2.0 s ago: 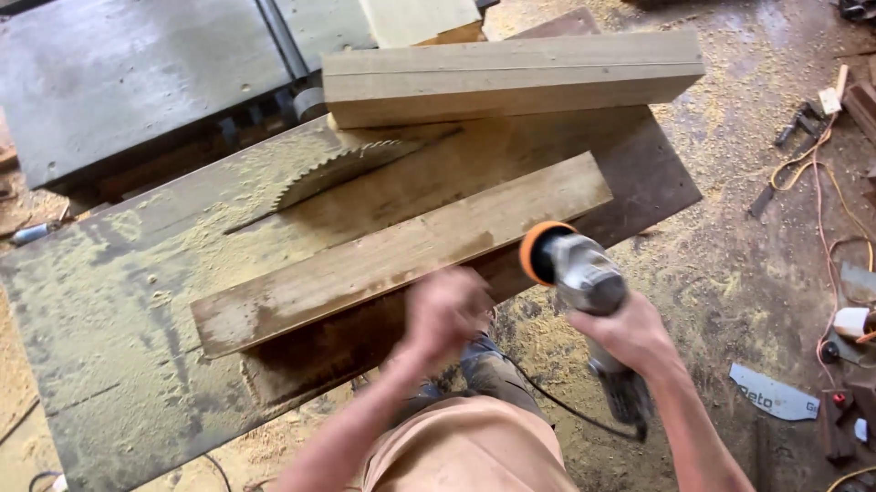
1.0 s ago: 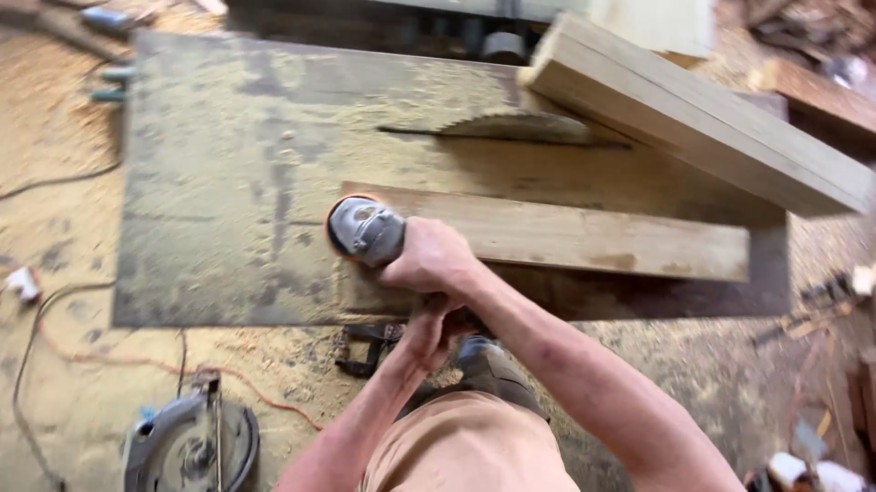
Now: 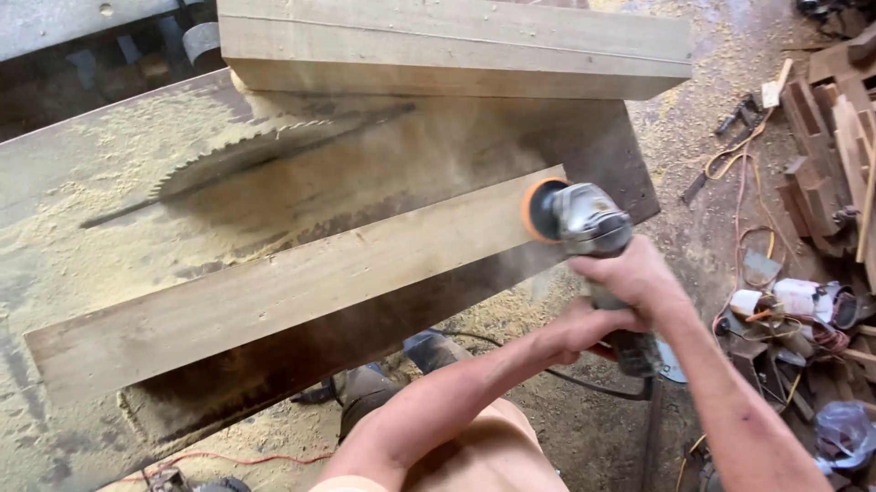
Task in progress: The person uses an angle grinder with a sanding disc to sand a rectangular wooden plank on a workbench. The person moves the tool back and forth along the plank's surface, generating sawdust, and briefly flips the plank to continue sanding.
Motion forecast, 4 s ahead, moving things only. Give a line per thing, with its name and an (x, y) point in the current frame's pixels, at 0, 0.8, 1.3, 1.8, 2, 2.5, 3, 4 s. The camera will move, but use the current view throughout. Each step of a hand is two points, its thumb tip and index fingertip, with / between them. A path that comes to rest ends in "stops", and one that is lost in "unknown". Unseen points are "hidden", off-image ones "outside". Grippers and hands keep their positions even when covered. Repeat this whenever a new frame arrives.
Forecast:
angle grinder with orange sanding disc: (602, 256) (354, 279) (158, 313) (116, 345) (186, 326) (446, 267) (563, 236) (599, 274)
left hand: (654, 319)/(635, 310) (427, 320)/(443, 298) (238, 329)/(275, 301) (207, 347)/(239, 326) (269, 346)/(297, 327) (498, 324)/(504, 310) (610, 298)/(601, 294) (636, 345)/(638, 341)
right hand: (563, 270)/(581, 265) (305, 326)/(351, 286) (105, 375)/(155, 322) (51, 416)/(104, 352) (132, 382)/(185, 331) (402, 285)/(438, 269) (531, 247)/(550, 242) (571, 283)/(578, 277)

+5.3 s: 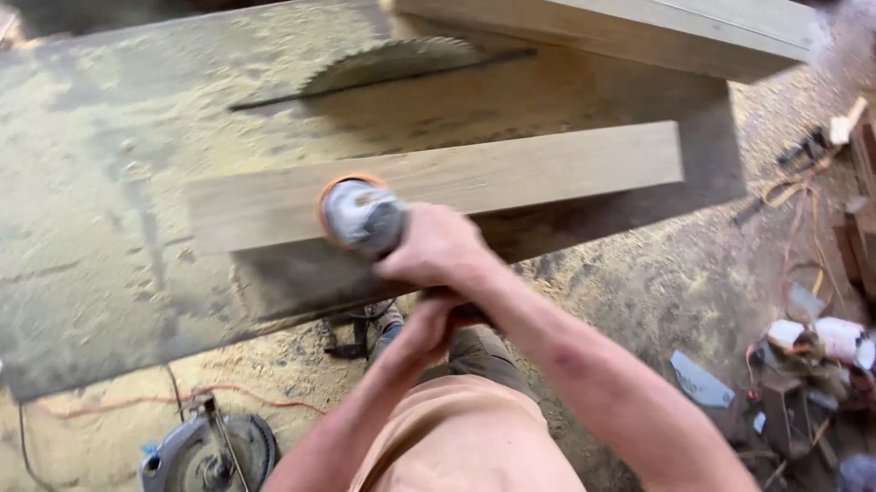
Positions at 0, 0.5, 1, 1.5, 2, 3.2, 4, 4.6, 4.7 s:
angle grinder with orange sanding disc: (394, 246) (568, 234) (729, 215) (707, 214) (534, 218) (284, 241) (616, 222) (581, 206) (545, 210)
left hand: (473, 288)/(484, 275) (625, 299)/(619, 290) (768, 276)/(740, 279) (743, 274)/(735, 282) (592, 273)/(591, 263) (363, 254)/(382, 245) (660, 285)/(656, 284) (625, 266)/(629, 261) (595, 264)/(595, 256)
right hand: (377, 265)/(402, 245) (543, 236)/(559, 228) (693, 214)/(707, 218) (678, 217)/(686, 223) (498, 239)/(522, 229) (234, 287)/(274, 249) (584, 235)/(598, 229) (550, 222)/(559, 212) (506, 225)/(525, 213)

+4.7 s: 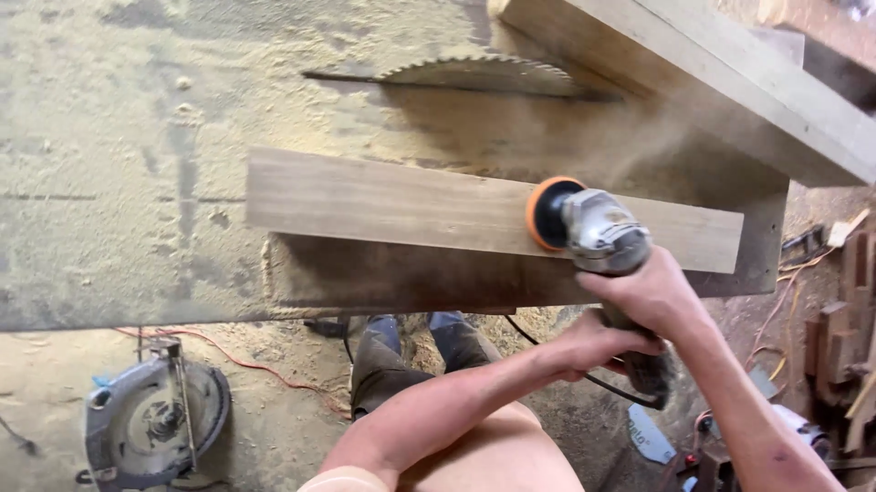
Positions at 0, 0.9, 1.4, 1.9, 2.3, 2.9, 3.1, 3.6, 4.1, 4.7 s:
angle grinder with orange sanding disc: (616, 273) (365, 219) (420, 212) (682, 278) (768, 304) (608, 292) (524, 274) (294, 233) (642, 309) (705, 439)
long rectangular wooden plank: (495, 215) (495, 215) (495, 215) (495, 215) (495, 215) (495, 215) (495, 215) (495, 215) (495, 215) (500, 236)
left hand: (662, 347)/(648, 330) (445, 268)/(459, 252) (493, 271)/(495, 256) (727, 347)/(701, 338) (792, 378)/(779, 370) (648, 367)/(647, 357) (576, 345)/(578, 320) (395, 270)/(406, 251) (663, 389)/(654, 377) (523, 274)/(565, 199)
right hand: (574, 279)/(592, 269) (301, 256)/(349, 226) (368, 237)/(412, 216) (644, 275)/(661, 275) (743, 300)/(745, 294) (574, 301)/(587, 300) (480, 292)/(508, 282) (242, 267)/(289, 233) (609, 308)/(621, 301) (687, 430)/(690, 425)

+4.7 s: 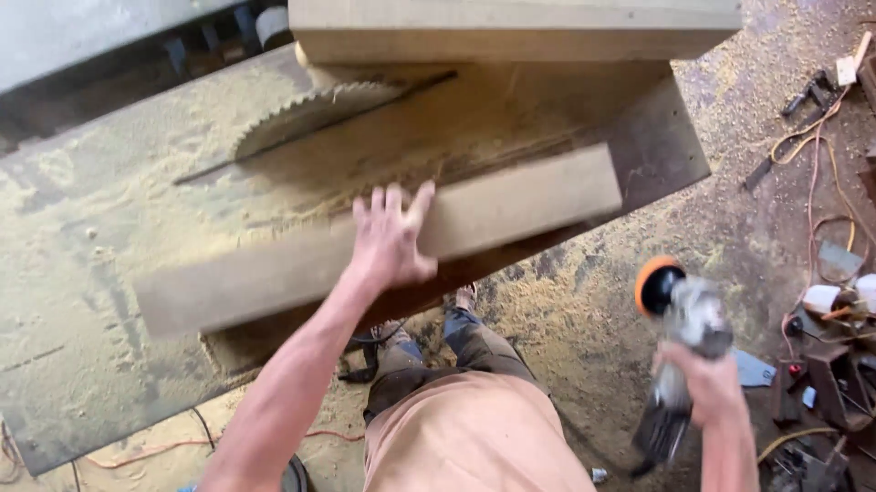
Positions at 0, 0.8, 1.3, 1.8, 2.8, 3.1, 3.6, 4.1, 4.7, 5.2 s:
angle grinder with orange sanding disc: (684, 348) (658, 337) (501, 223) (325, 234) (377, 270) (550, 223) (647, 217) (399, 250) (210, 297) (613, 323)
long rectangular wooden plank: (387, 242) (359, 223) (359, 223) (359, 223) (359, 223) (359, 223) (359, 223) (359, 223) (359, 223) (365, 216)
left hand: (425, 265)/(426, 186) (439, 251)/(453, 259) (543, 275)/(553, 264) (377, 268)/(398, 251) (456, 295)/(460, 280) (615, 276)/(607, 263) (691, 271)/(691, 270) (454, 284)/(471, 256) (325, 351)/(321, 323) (359, 262)/(360, 175)
right hand: (662, 346)/(669, 340) (624, 340)/(633, 329) (473, 238)/(494, 241) (281, 271)/(321, 242) (322, 297)/(361, 266) (511, 236)/(533, 227) (616, 225)/(628, 228) (355, 283)/(392, 257) (184, 330)/(214, 293) (583, 322)/(591, 307)

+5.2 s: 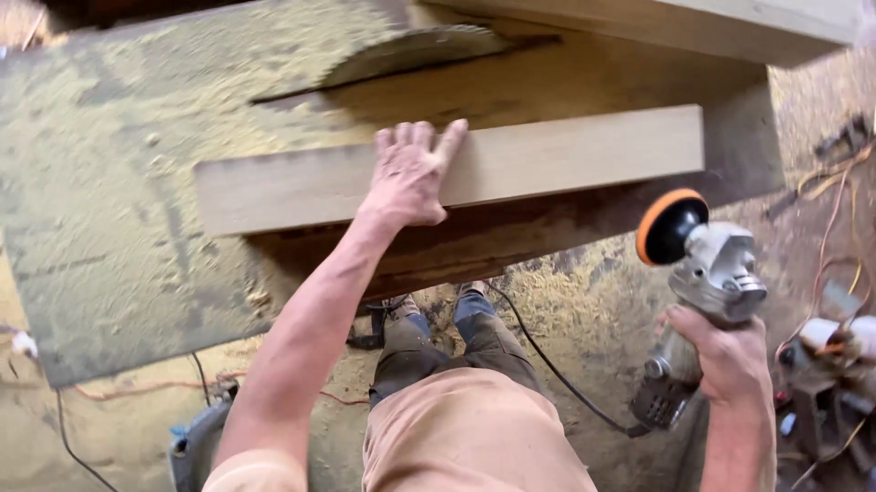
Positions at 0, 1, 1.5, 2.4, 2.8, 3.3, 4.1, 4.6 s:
angle grinder with orange sanding disc: (705, 314) (757, 358) (654, 260) (609, 187) (720, 152) (544, 201) (475, 229) (454, 231)
long rectangular wooden plank: (456, 167) (442, 156) (413, 188) stops
left hand: (433, 215)/(457, 122) (497, 177)/(502, 80) (540, 287)/(534, 237) (688, 252)/(665, 238) (785, 222)/(751, 216) (625, 258)/(616, 239) (548, 289)/(550, 265) (532, 287)/(539, 264)
right hand: (671, 309)/(679, 296) (726, 351)/(732, 346) (616, 278)/(625, 259) (578, 195)/(595, 182) (680, 158)/(696, 155) (508, 223)/(531, 206) (429, 256)/(460, 233) (407, 256)/(440, 232)

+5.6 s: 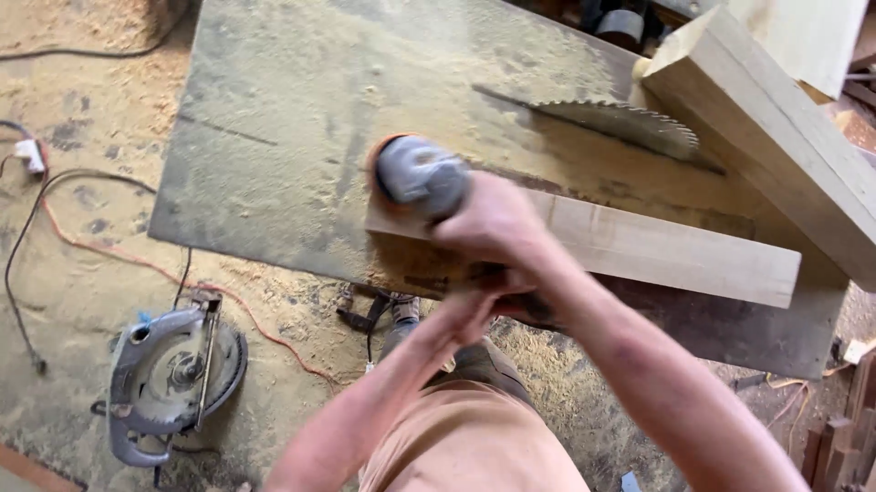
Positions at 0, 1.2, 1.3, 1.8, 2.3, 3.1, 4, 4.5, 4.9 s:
angle grinder with orange sanding disc: (449, 219) (769, 308) (787, 310) (826, 341) (775, 344) (627, 298) (625, 313) (774, 345) (823, 349)
left hand: (538, 271)/(533, 256) (824, 389)/(788, 373) (845, 392)/(808, 377) (873, 423)/(827, 407) (819, 427)/(783, 407) (676, 374)/(667, 355) (662, 401)/(659, 378) (808, 420)/(784, 408) (857, 423)/(827, 412)
right hand: (430, 231)/(447, 211) (747, 301)/(755, 298) (765, 302)/(770, 300) (798, 333)/(805, 336) (749, 338)/(761, 338) (609, 302)/(632, 287) (620, 315)/(639, 299) (753, 333)/(761, 336) (798, 339)/(807, 343)

